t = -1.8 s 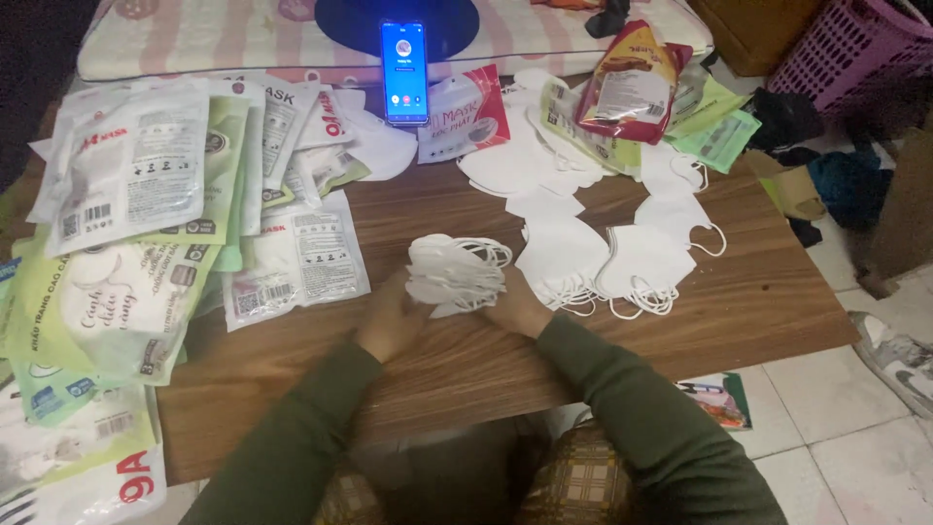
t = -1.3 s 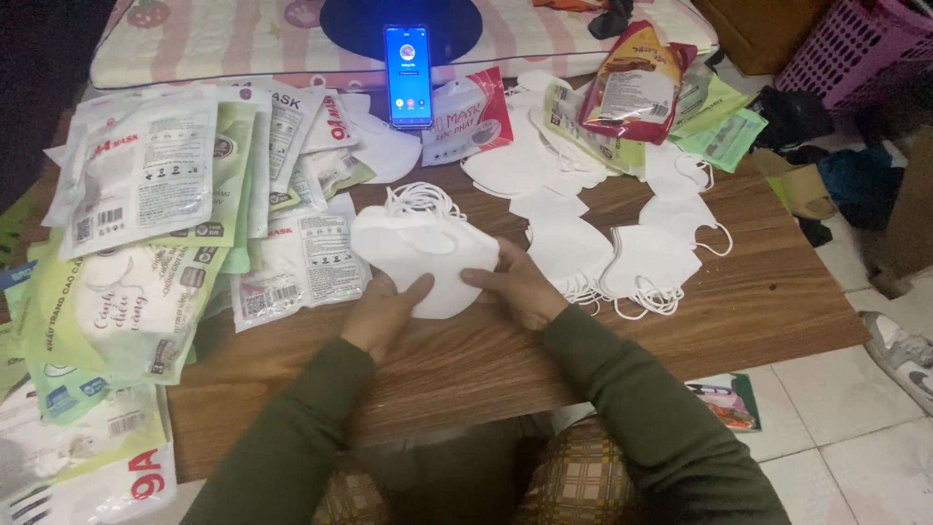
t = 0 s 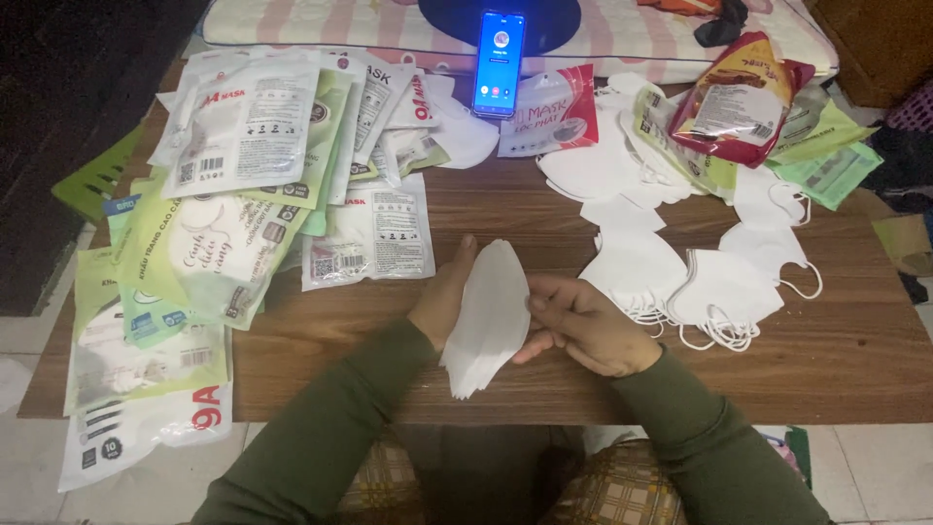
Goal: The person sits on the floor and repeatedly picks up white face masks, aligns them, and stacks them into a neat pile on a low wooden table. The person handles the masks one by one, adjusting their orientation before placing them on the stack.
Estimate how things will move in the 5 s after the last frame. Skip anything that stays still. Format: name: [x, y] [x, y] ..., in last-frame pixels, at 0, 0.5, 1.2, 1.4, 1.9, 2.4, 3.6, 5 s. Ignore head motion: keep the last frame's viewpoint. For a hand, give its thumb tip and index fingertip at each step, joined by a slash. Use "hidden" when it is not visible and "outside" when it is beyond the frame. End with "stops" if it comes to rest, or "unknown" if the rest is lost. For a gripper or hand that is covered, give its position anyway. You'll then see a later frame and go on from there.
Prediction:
right hand: [532, 299]/[497, 284] [527, 305]/[513, 287] [522, 310]/[508, 290] [514, 328]/[506, 296] [529, 307]/[516, 271] [526, 308]/[518, 276] [522, 309]/[515, 281] [522, 311]/[514, 263]

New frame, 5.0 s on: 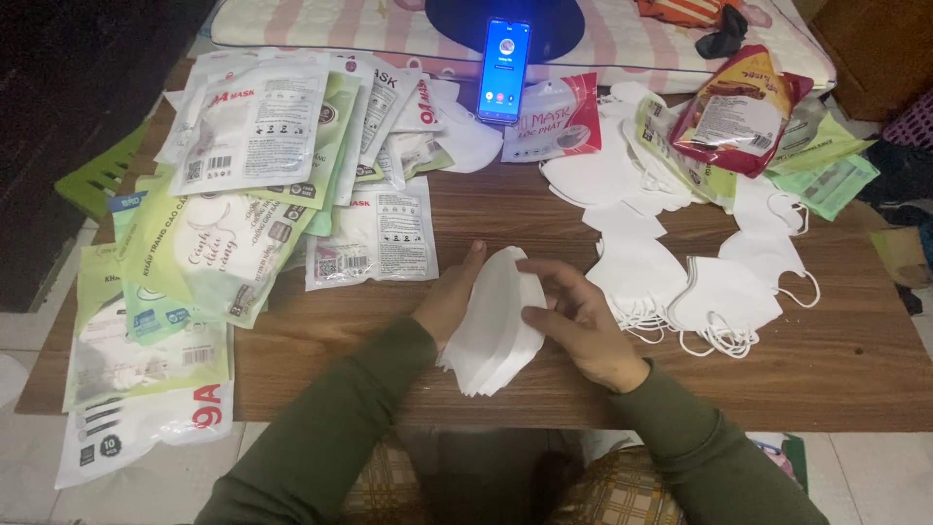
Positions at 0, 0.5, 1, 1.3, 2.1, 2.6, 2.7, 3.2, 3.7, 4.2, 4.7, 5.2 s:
stack of white face masks: [494, 322] [495, 323] [495, 324] [496, 324] [496, 322] [494, 322] [495, 322] [498, 319] [502, 322] [565, 259] [508, 258] [475, 242]
left hand: [474, 242]/[494, 266] [477, 243]/[488, 262] [475, 242]/[489, 265] [477, 242]/[492, 268] [475, 243]/[496, 271] [477, 240]/[493, 271] [477, 240]/[489, 271] [478, 244]/[492, 278] [477, 244]/[490, 273] [478, 243]/[473, 242] [524, 295]/[514, 271] [483, 259]/[470, 247]
right hand: [527, 313]/[519, 265] [531, 306]/[516, 291] [523, 313]/[516, 270] [531, 307]/[515, 283] [535, 305]/[522, 273] [526, 311]/[520, 265] [526, 308]/[525, 250] [526, 306]/[527, 255] [520, 307]/[520, 265] [590, 275]/[597, 229] [550, 279]/[557, 249] [522, 306]/[525, 277]

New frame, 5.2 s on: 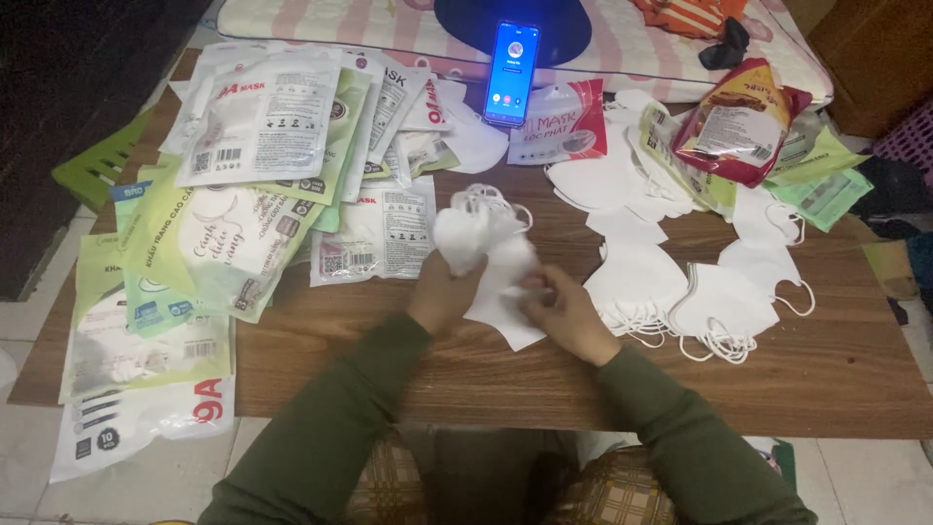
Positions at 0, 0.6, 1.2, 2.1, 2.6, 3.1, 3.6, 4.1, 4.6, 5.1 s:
stack of white face masks: [478, 239] [454, 230] [466, 238] [508, 289] [511, 290] stops
single white face mask: [510, 309] [498, 305] [627, 253] stops
left hand: [487, 257]/[472, 244] [456, 242]/[442, 235] [470, 243]/[456, 238] [488, 320]/[480, 305] [485, 317]/[478, 307] stops
right hand: [524, 304]/[527, 275] [521, 318]/[531, 272] [637, 276]/[664, 225] [520, 328]/[520, 295] [515, 333]/[522, 288] [516, 322]/[532, 276] [514, 323]/[527, 280] [516, 317]/[530, 271] [514, 323]/[527, 281] [517, 320]/[524, 288]

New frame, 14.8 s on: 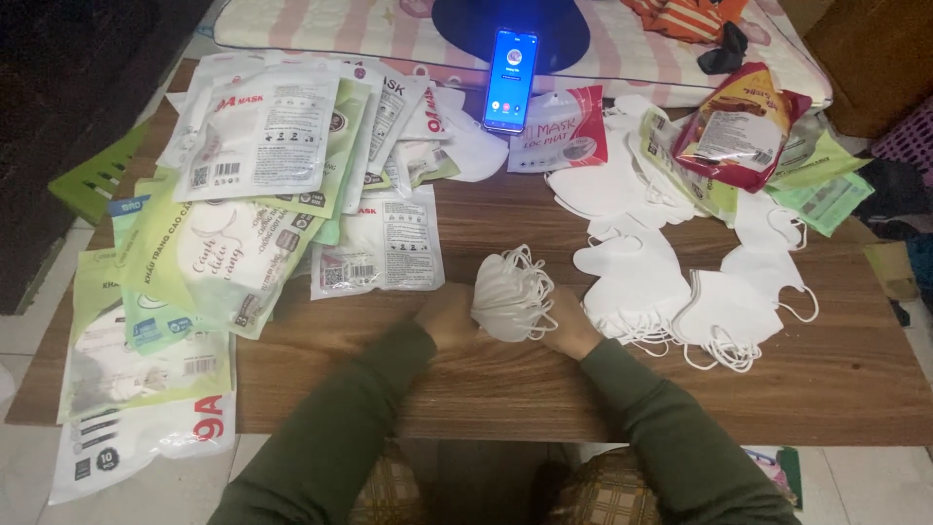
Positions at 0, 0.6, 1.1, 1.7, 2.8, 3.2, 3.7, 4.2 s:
stack of white face masks: [512, 296] [511, 297] [511, 297] [511, 298] [511, 299] [511, 299] [501, 299] [378, 239]
left hand: [486, 316]/[487, 308] [490, 314]/[480, 311] [492, 309]/[477, 316] [491, 309]/[481, 310] [489, 310]/[475, 317] [481, 309]/[477, 317] [493, 310]/[473, 310] [419, 268]/[417, 254]
right hand: [508, 316]/[516, 289] [506, 314]/[514, 292] [510, 314]/[515, 295] [508, 311]/[515, 293] [509, 319]/[516, 297] [507, 316]/[514, 296] [503, 322]/[517, 275] [580, 206]/[589, 193]

